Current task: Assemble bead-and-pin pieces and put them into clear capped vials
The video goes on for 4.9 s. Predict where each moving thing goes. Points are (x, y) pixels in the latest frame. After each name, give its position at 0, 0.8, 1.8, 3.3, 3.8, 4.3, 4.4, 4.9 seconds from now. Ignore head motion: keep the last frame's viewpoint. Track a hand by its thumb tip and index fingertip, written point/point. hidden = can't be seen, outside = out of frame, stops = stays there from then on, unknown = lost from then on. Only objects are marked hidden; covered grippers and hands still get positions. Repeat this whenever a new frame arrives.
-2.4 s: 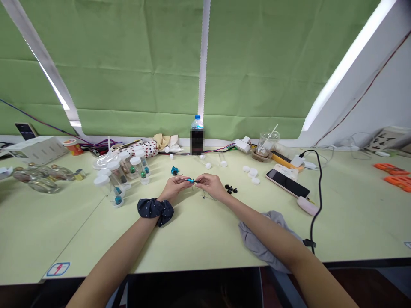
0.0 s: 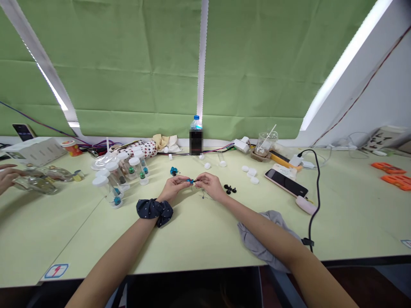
crumpled white wrapper: (286, 171) (286, 171) (286, 171) (275, 166) (272, 165) stops
right hand: (196, 183)/(197, 180) (196, 183)/(198, 180) (212, 166)/(214, 165) (277, 170)/(279, 172) (261, 171)/(267, 169) (261, 169)/(262, 169) (262, 169)/(262, 168) (236, 157)/(235, 155)

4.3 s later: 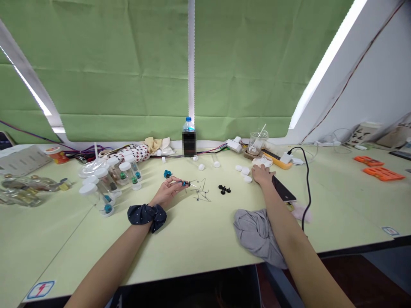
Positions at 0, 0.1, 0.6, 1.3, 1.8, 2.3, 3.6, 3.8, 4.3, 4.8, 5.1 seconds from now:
right hand: (254, 168)/(255, 168) (255, 168)/(255, 167) (228, 158)/(227, 155) (189, 187)/(189, 184) (190, 184)/(189, 184) (191, 185)/(191, 186) (190, 185)/(191, 184) (191, 184)/(191, 186) (192, 181)/(191, 190) (191, 187)/(190, 182) (191, 186)/(190, 184)

